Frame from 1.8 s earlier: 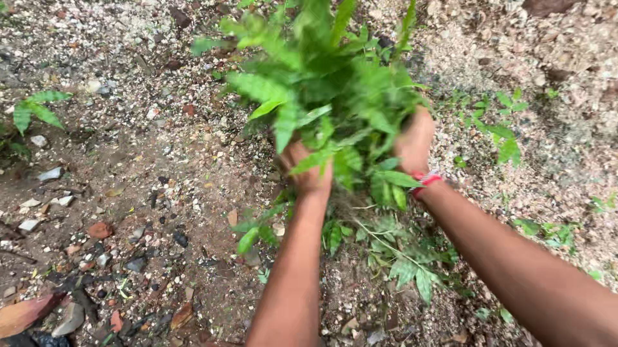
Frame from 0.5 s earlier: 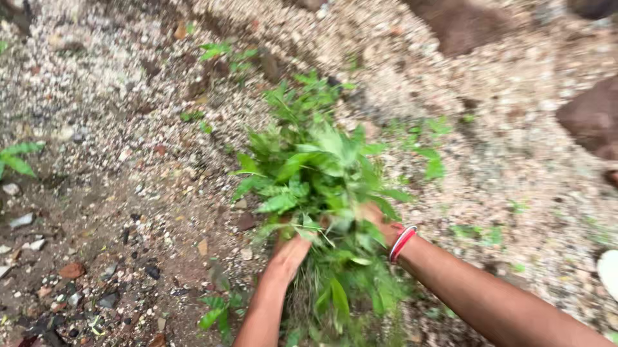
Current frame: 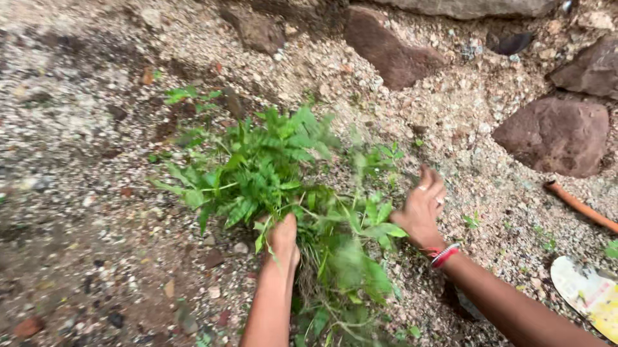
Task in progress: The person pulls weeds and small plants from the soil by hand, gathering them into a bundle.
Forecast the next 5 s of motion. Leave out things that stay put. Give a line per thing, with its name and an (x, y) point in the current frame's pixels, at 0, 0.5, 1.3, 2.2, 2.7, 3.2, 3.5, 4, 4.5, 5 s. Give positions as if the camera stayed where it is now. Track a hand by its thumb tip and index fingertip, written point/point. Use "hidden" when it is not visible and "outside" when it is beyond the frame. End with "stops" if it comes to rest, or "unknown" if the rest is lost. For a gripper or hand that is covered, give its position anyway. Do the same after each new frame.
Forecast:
large bundle of leafy weeds: hidden hidden hidden hidden (238, 185) (269, 236) (316, 278) (217, 292) stops
right hand: (391, 203)/(422, 163) (375, 167)/(377, 164) (291, 218)/(297, 168) (258, 134)/(274, 118) (263, 171)/(274, 148) (299, 256)/(302, 228) (334, 263)/(326, 230) (286, 285)/(269, 262) outside outside

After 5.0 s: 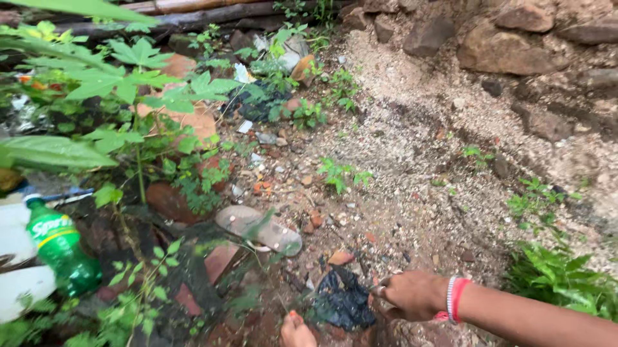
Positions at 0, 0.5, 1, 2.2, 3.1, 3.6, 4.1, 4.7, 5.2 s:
feathery-leaved seedling: (246, 275) (260, 209) (276, 138) (266, 155) hidden hidden hidden hidden hidden
small weed with pointed leaves: (342, 175) (342, 175) (342, 175) (359, 162) (317, 158) (338, 159) (558, 222) hidden hidden
tall papaya seedling with lobed leaves: (135, 92) (135, 92) (135, 92) hidden (102, 137) (281, 109) (515, 164) (519, 232) hidden
left hand: (292, 309)/(295, 309) (265, 269)/(269, 281) (310, 184)/(292, 204) (299, 182)/(275, 178) (122, 173)/(123, 180) (306, 166)/(306, 177) (546, 261)/(541, 274) (446, 200)/(440, 200) (209, 184)/(201, 194)
right hand: (389, 315)/(382, 294) (354, 286)/(340, 264) (346, 229)/(356, 205) (351, 171)/(348, 176) (311, 165)/(312, 175) (326, 169)/(323, 172) (566, 226)/(557, 232) (390, 141)/(409, 114) (317, 127)/(302, 102)

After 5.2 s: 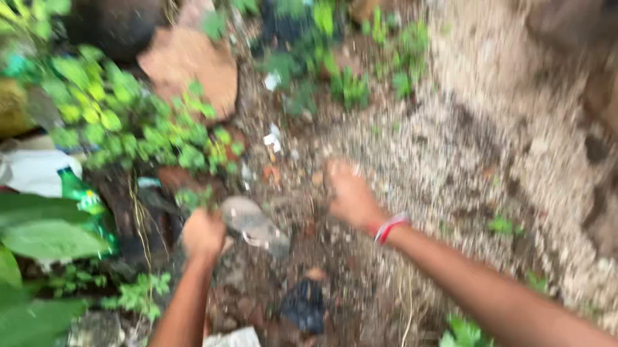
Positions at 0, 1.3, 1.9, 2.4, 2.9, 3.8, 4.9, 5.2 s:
bunch of round-leaved and feathery weeds: (116, 116) (101, 93) (74, 105) (52, 24) outside (45, 62) (259, 24) (276, 54)
left hand: (219, 209)/(212, 212) (148, 174)/(142, 166) (79, 149)/(75, 148) (123, 123)/(106, 114) (61, 92)/(67, 94) (102, 122)/(107, 130) (278, 70)/(277, 61) (310, 114)/(297, 96)
right hand: (332, 200)/(327, 160) (213, 143)/(207, 140) (143, 159)/(141, 159) (62, 62)/(47, 61) (67, 73)/(44, 48) (103, 91)/(102, 99) (364, 107)/(362, 102) (345, 95)/(359, 84)

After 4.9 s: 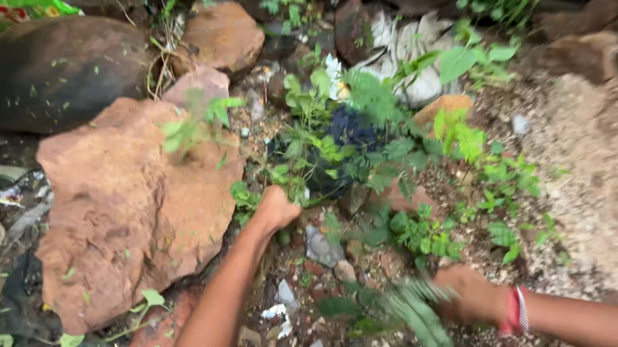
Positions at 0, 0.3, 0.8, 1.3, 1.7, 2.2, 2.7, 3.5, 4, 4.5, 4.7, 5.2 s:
bunch of round-leaved and feathery weeds: (304, 135) (306, 195) (333, 162) (307, 168) (296, 178) (313, 158) (347, 158) (344, 146) (341, 143) (304, 124) (295, 120) (299, 126)
small dark-green leafy weed clump: (425, 234) (425, 234) (412, 232) (398, 216) (454, 207) (519, 245) hidden hidden hidden hidden hidden hidden
grassy weed tuft: hidden hidden hidden (393, 90) (393, 90) (393, 90) (393, 90) (393, 90) (393, 90) (393, 90) (377, 80) (380, 97)
left hand: (306, 197)/(305, 183) (346, 272)/(326, 236) (355, 214)/(349, 221) (334, 220)/(341, 232) (323, 219)/(339, 239) (339, 208)/(350, 228) (376, 206)/(376, 216) (373, 194)/(375, 203) (364, 189)/(366, 201) (335, 152)/(334, 162) (337, 159)/(334, 172) (343, 162)/(331, 172)
right hand: (440, 277)/(432, 265) (408, 250)/(428, 235) (414, 250)/(412, 229) (404, 227)/(402, 221) (437, 219)/(438, 219) (497, 256)/(517, 243) (480, 205)/(480, 188) (447, 223)/(461, 191) (462, 195)/(448, 211) (385, 136)/(412, 103) (366, 115)/(386, 99) (392, 114)/(397, 104)

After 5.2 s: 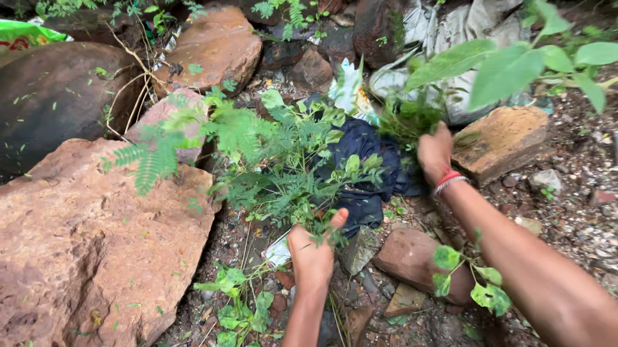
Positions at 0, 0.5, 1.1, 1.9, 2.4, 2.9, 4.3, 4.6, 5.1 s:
bunch of round-leaved and feathery weeds: (290, 164) (301, 155) (266, 169) (221, 244) (237, 229) (212, 121) (460, 61) (465, 39) outside
grassy weed tuft: (410, 116) (397, 143) hidden hidden hidden hidden hidden hidden hidden
broad-leaved plant with thick pale stem: (526, 67) (526, 67) (526, 67) (526, 67) (526, 67) (526, 67) (602, 69) outside outside
left hand: (343, 214)/(330, 222) (314, 212)/(325, 228) (313, 221)/(330, 250) (211, 289)/(242, 329) (260, 287)/(260, 309) (289, 160)/(275, 143) (515, 118)/(491, 108) (524, 95)/(498, 86) outside
right hand: (428, 135)/(436, 121) (357, 192)/(381, 161) (313, 142)/(308, 118) (288, 285)/(289, 229) (323, 230)/(328, 226) (271, 132)/(262, 131) (606, 81)/(600, 93) (533, 53)/(525, 45) (528, 6)/outside

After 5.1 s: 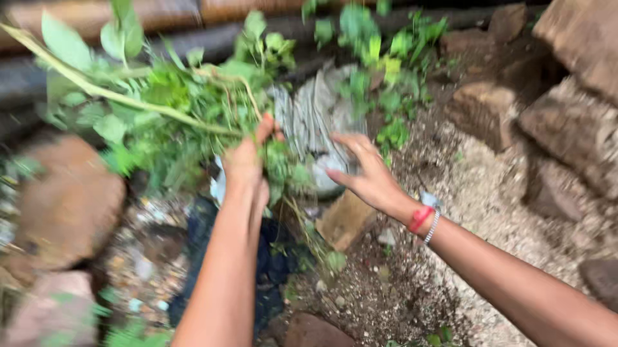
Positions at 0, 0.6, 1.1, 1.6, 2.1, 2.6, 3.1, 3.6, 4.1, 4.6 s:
bunch of round-leaved and feathery weeds: (193, 120) (268, 99) (269, 162) (270, 146) (277, 109) (306, 139) (299, 128) (294, 138) (268, 133) (280, 126)
broad-leaved plant with thick pale stem: (116, 87) (228, 78) (241, 139) (237, 120) (232, 96) (245, 106) (257, 114) (267, 122) (233, 127) (244, 111)
tall weed with mottled round leaves: (367, 53) (367, 53) (367, 53) (367, 53) (367, 53) (367, 53) (367, 53) (367, 53) (367, 53) (306, 36)
left hand: (273, 119)/(276, 126) (347, 110)/(327, 120) (343, 195)/(333, 195) (344, 174)/(335, 174) (349, 135)/(341, 131) (386, 155)/(377, 160) (367, 141)/(358, 142) (360, 152)/(352, 155) (346, 148)/(339, 152) (350, 138)/(346, 143)
right hand: (331, 175)/(333, 137) (422, 171)/(431, 122) (389, 151)/(380, 132) (385, 144)/(384, 146) (348, 111)/(350, 89) (419, 133)/(436, 139) (377, 134)/(391, 115) (391, 103)/(385, 103) (390, 114)/(392, 106) (362, 95)/(360, 98)

